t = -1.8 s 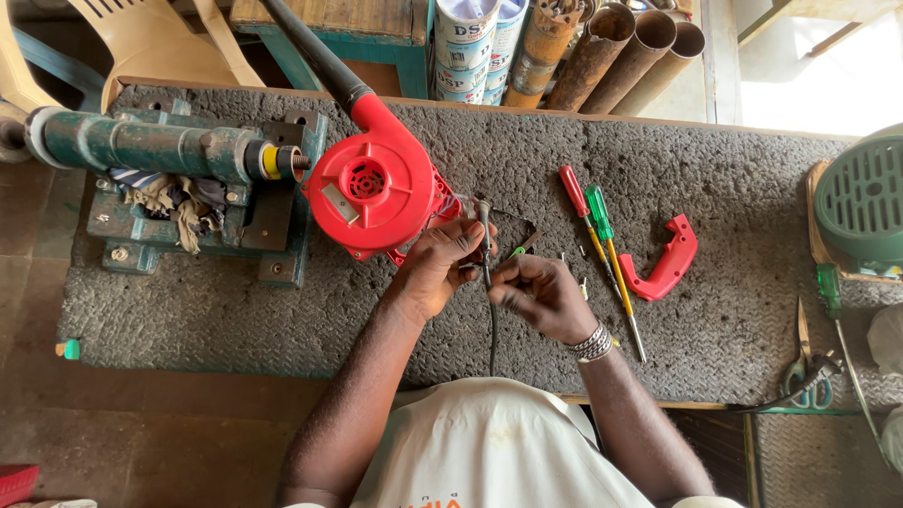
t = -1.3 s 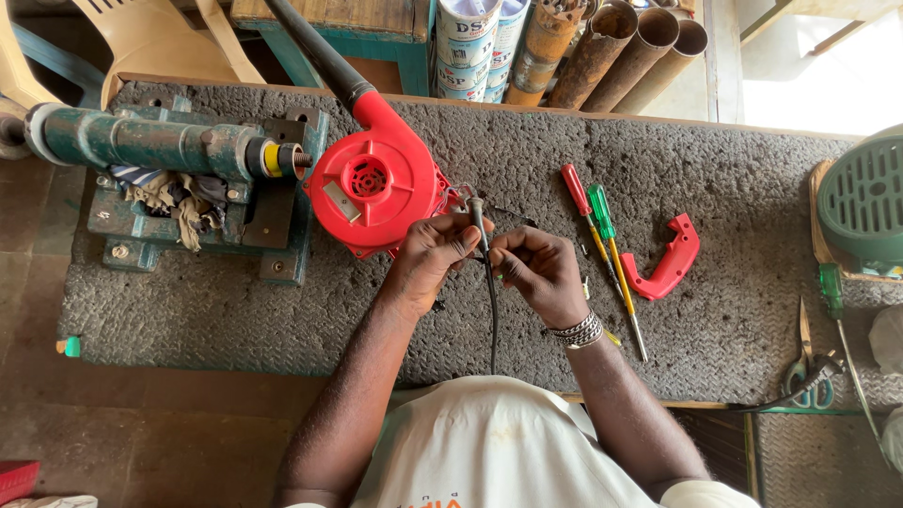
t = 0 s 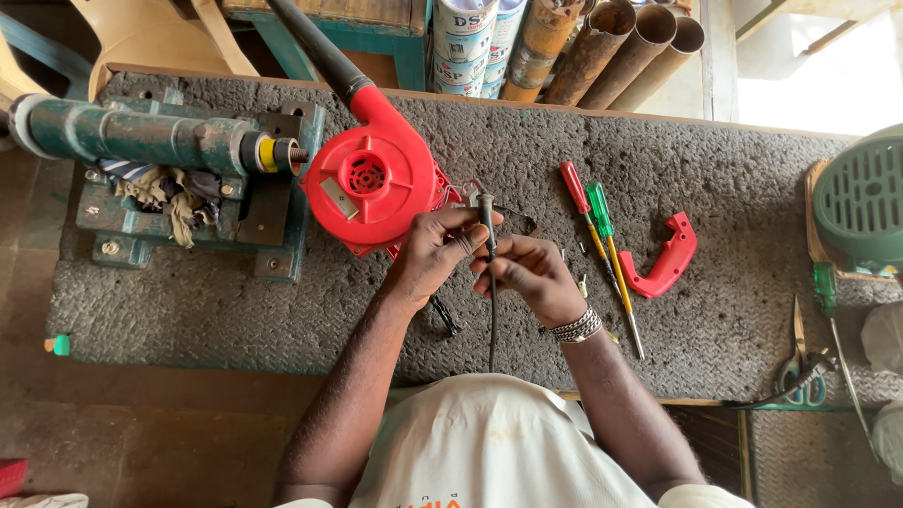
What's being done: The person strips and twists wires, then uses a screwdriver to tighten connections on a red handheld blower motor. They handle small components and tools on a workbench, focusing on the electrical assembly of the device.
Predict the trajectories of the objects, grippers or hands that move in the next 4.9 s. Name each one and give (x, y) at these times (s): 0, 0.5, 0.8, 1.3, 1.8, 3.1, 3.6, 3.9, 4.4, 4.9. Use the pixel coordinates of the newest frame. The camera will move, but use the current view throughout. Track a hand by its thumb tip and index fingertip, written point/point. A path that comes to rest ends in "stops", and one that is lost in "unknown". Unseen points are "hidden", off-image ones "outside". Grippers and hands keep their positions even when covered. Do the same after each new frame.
left hand: (484, 233)/(494, 222) (477, 237)/(472, 242) (477, 232)/(480, 246) (480, 234)/(482, 229) (492, 224)/(485, 230) (461, 238)/(445, 195) (467, 237)/(480, 226) (466, 233)/(479, 223) (471, 230)/(481, 215) (489, 255)/(484, 204)
right hand: (499, 264)/(484, 261) (483, 266)/(483, 262) (486, 267)/(483, 265) (488, 268)/(482, 261) (485, 283)/(486, 278) (480, 253)/(466, 254) (490, 253)/(488, 252) (535, 232)/(526, 243) (508, 253)/(503, 248) (509, 257)/(514, 260)

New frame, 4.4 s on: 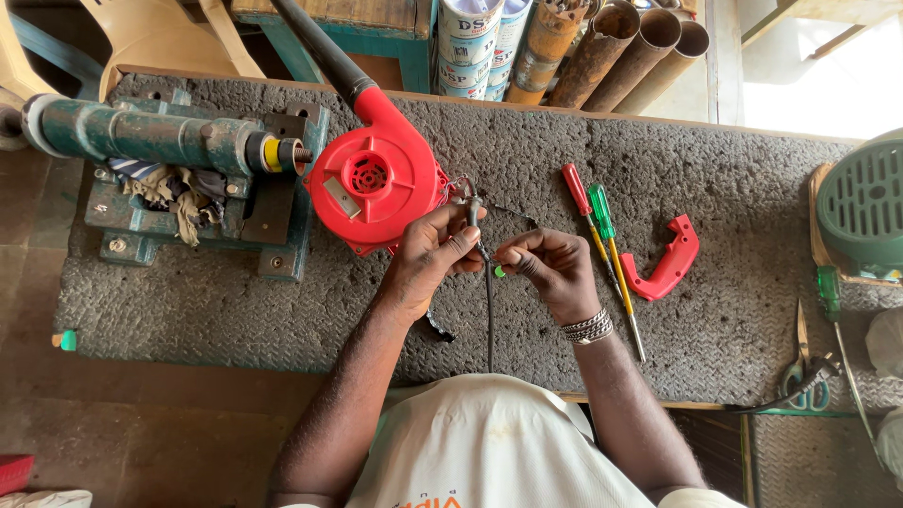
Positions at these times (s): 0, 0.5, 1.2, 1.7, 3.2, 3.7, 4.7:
green-handled knife: (501, 271) (501, 271) (501, 271) (501, 271) (501, 271) (501, 271) (536, 237)
left hand: (474, 230)/(484, 216) (491, 255)/(487, 205) (483, 251)/(482, 208) (499, 262)/(494, 219) (495, 260)/(503, 225) (494, 246)/(498, 220) (494, 268)/(499, 219)
right hand: (511, 253)/(506, 248) (511, 258)/(517, 261) (504, 246)/(500, 244) (509, 246)/(499, 242) (529, 230)/(510, 230) (552, 230)/(545, 230) (530, 244)/(530, 237)

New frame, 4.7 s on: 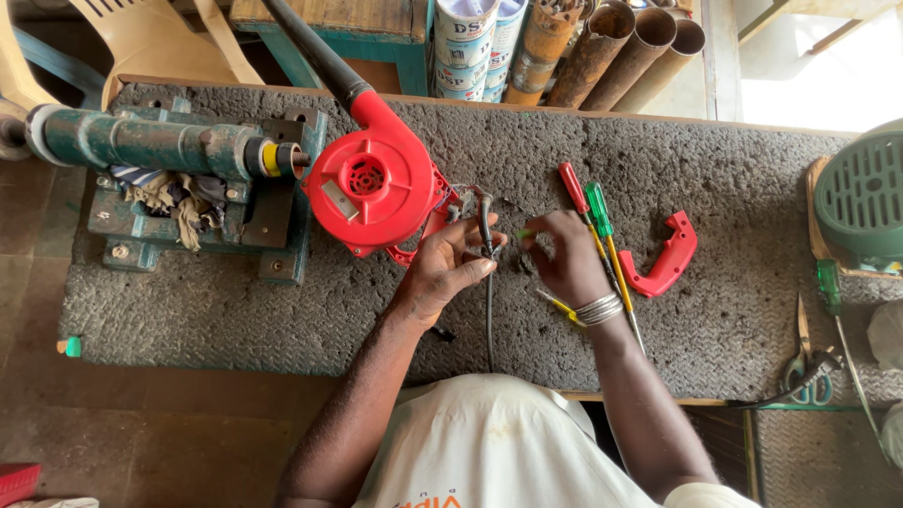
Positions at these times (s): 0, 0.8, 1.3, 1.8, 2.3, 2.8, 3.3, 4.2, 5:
green-handled knife: (525, 234) (560, 237) (553, 259) (540, 262) (538, 267) (536, 268) (530, 269) (530, 272) (533, 276)
left hand: (489, 267)/(493, 218) (494, 264)/(498, 225) (481, 242)/(491, 238) stops
right hand: (526, 242)/(526, 235) (576, 229)/(562, 221) (528, 255)/(534, 247) (514, 254)/(525, 246) (511, 257)/(518, 249) (512, 252)/(518, 250) (508, 251)/(512, 248) (505, 257)/(513, 256) (506, 262)/(516, 263)

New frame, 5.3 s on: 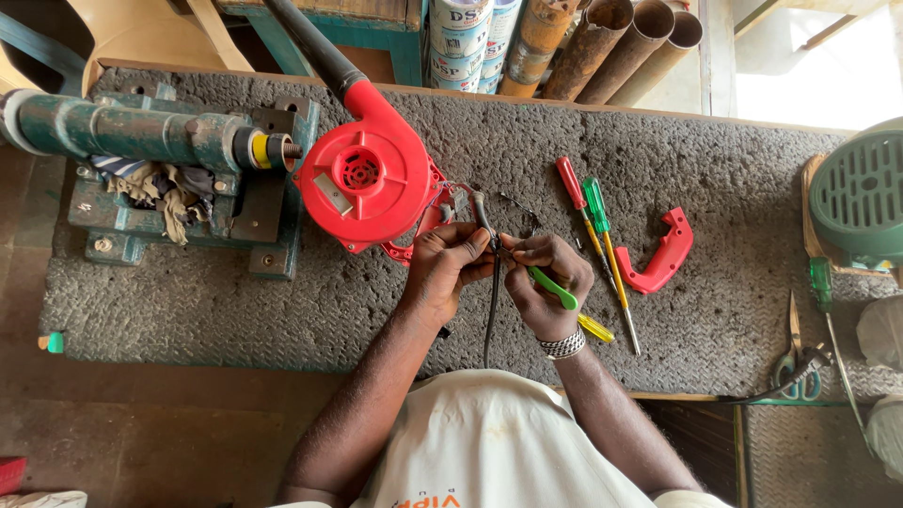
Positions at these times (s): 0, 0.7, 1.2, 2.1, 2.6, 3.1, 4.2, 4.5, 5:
green-handled knife: (539, 275) (542, 276) (543, 278) (561, 266) (552, 259) (498, 231) stops
left hand: (481, 233)/(487, 235) (480, 236)/(485, 234) (480, 237)/(486, 234) (479, 236)/(489, 235) (477, 232)/(486, 231) (477, 233)/(485, 230) (481, 250)/(475, 207) (482, 253)/(473, 203) (477, 254)/(456, 198)
right hand: (513, 261)/(522, 262) (514, 261)/(525, 264) (516, 262)/(527, 266) (537, 248)/(540, 248) (533, 256)/(524, 251) (507, 254)/(502, 230) (494, 266)/(497, 242) (491, 267)/(496, 248) (487, 267)/(493, 249)

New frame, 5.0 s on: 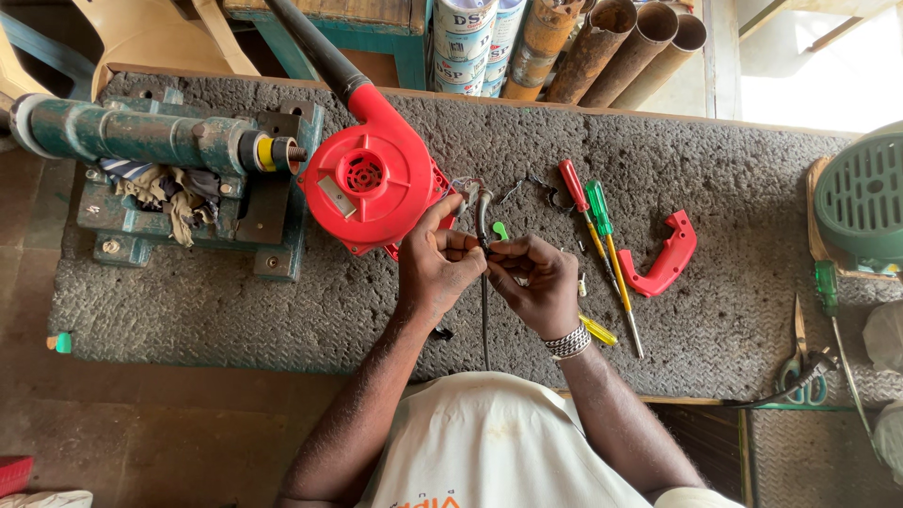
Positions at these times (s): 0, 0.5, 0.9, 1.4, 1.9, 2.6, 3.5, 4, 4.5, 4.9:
left hand: (478, 255)/(457, 199) (471, 249)/(474, 214) (475, 246)/(476, 211) (469, 246)/(470, 208) (481, 245)/(475, 206) (483, 249)/(481, 205) (482, 250)/(483, 210) (475, 245)/(475, 208) (481, 252)/(473, 204) (475, 251)/(465, 196)
right hand: (488, 268)/(494, 250) (493, 265)/(501, 249) (487, 266)/(492, 251) (486, 264)/(491, 248) (504, 260)/(501, 242) (498, 246)/(495, 239) (510, 238)/(497, 243) (502, 256)/(493, 243) stops

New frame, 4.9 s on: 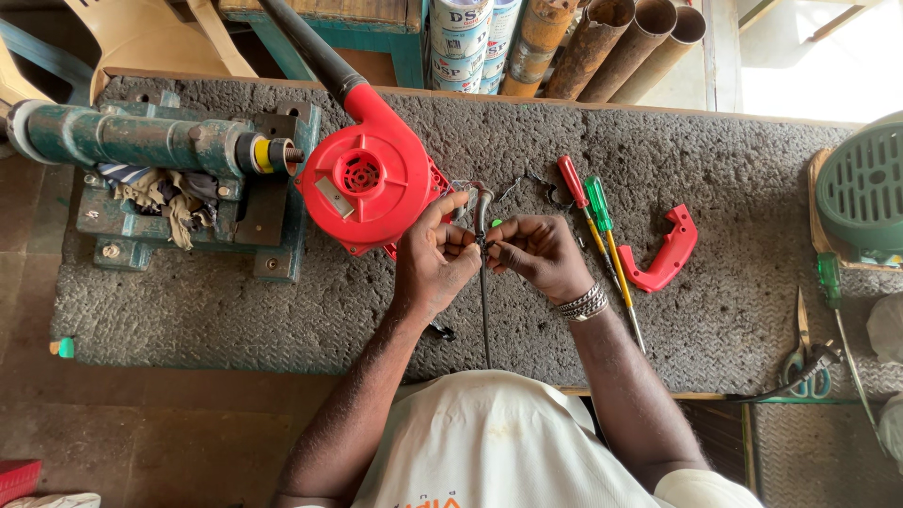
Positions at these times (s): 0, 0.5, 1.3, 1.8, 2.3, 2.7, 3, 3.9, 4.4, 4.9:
left hand: (472, 250)/(462, 195) (475, 248)/(462, 205) (475, 249)/(468, 219) (473, 252)/(473, 222) (481, 246)/(473, 204) (477, 242)/(474, 222) (480, 241)/(489, 230) (486, 258)/(478, 235) (495, 243)/(491, 216) (485, 225)/(491, 218)
right hand: (496, 249)/(489, 239) (496, 253)/(491, 239) (501, 243)/(489, 241) (493, 247)/(490, 235) (500, 243)/(494, 238) (511, 245)/(494, 235) (519, 255)/(511, 215) (493, 266)/(485, 265) (490, 264)/(503, 264) (482, 269)/(519, 234)

